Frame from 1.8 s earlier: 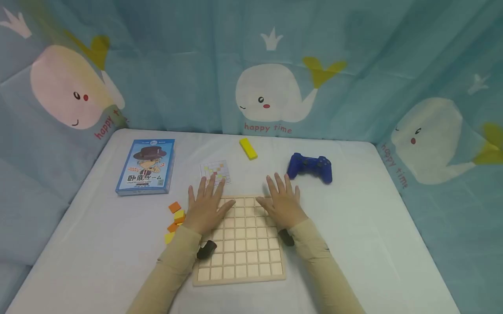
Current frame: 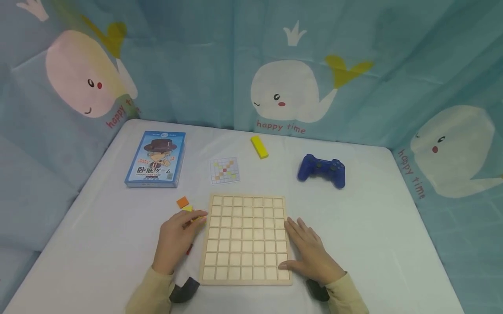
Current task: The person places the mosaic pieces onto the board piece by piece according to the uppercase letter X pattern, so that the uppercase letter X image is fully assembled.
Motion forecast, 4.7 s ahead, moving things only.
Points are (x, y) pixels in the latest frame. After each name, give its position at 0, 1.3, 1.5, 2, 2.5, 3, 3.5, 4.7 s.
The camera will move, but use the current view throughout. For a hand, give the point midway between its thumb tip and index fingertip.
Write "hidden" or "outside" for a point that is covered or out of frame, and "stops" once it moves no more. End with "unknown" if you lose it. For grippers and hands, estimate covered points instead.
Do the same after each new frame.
left hand: (200, 217) (225, 207) (220, 206) (222, 208) (223, 210) (224, 211) (203, 217) (170, 230)
right hand: (279, 246) (279, 246) (279, 245) (279, 245) (276, 228) stops

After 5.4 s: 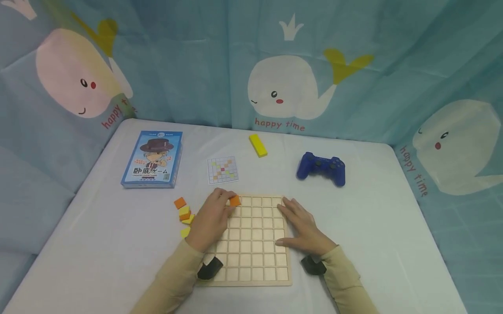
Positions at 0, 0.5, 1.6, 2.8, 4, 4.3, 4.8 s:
orange square tile: (235, 201) (266, 211) stops
red square tile: (183, 249) (183, 249) (183, 249) (185, 248) (188, 240) (205, 225) (231, 220)
left hand: (229, 203) (261, 214) (264, 213) (193, 242) (184, 242) (203, 228) (230, 221)

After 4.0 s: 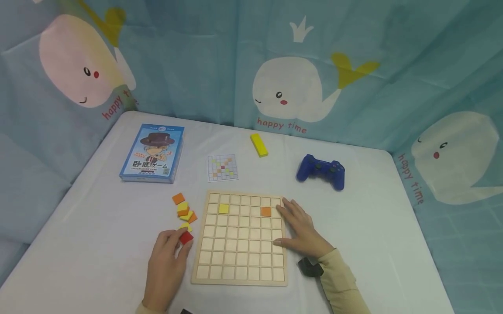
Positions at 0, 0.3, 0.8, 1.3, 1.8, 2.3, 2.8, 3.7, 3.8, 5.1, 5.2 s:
red square tile: (186, 237) (204, 223) (230, 218) stops
yellow square tile: (186, 228) (186, 228) (186, 228) (186, 228) (186, 228) (186, 228) (185, 228) (202, 227) (215, 228) (254, 219) (255, 219)
left hand: (182, 239) (202, 225) (229, 220) (232, 224) (232, 224) (225, 221) (178, 229) (197, 230) (210, 230) (251, 223) (251, 222)

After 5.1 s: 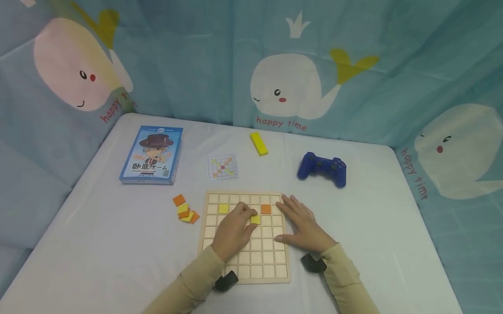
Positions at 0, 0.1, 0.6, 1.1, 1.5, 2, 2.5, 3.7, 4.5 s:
yellow square tile: (182, 208) (182, 208) (182, 208) (182, 208) (183, 208) (182, 208) (219, 214) (247, 233) (246, 233)
left hand: (252, 223) (252, 222) (253, 223) (211, 214) (177, 212) (176, 212) (212, 219) (241, 238) (240, 238)

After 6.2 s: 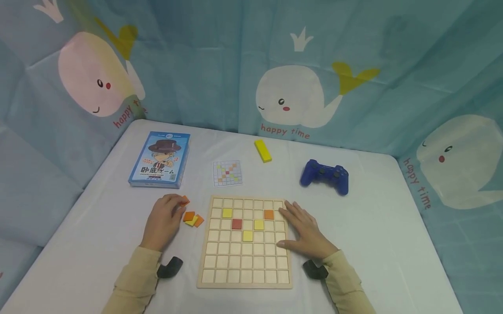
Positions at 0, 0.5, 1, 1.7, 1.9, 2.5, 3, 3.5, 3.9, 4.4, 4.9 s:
orange square tile: (184, 201) (196, 208) (233, 242) (237, 247) stops
orange square tile: (189, 216) (189, 216) (189, 216) (189, 216) (189, 216) (189, 216) (190, 214) (188, 215) (189, 213) (216, 220) (252, 241)
left hand: (178, 206) (190, 211) (227, 246) (231, 254) (231, 254) (231, 253) (186, 214) (183, 217) (185, 213) (214, 220) (250, 244)

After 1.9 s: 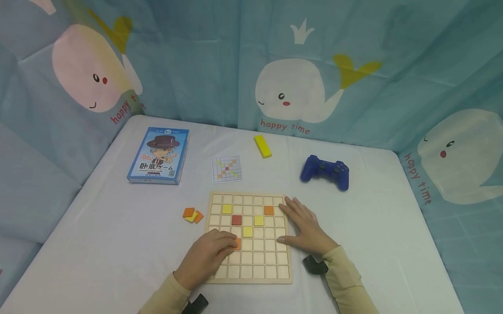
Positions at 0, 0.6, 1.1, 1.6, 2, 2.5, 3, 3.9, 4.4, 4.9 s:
orange square tile: (188, 213) (188, 213) (189, 211) (187, 212) (189, 210) (216, 217) (252, 238) (260, 244) stops
left hand: (231, 251) (231, 250) (185, 211) (183, 214) (185, 210) (213, 217) (250, 240) (256, 253) stops

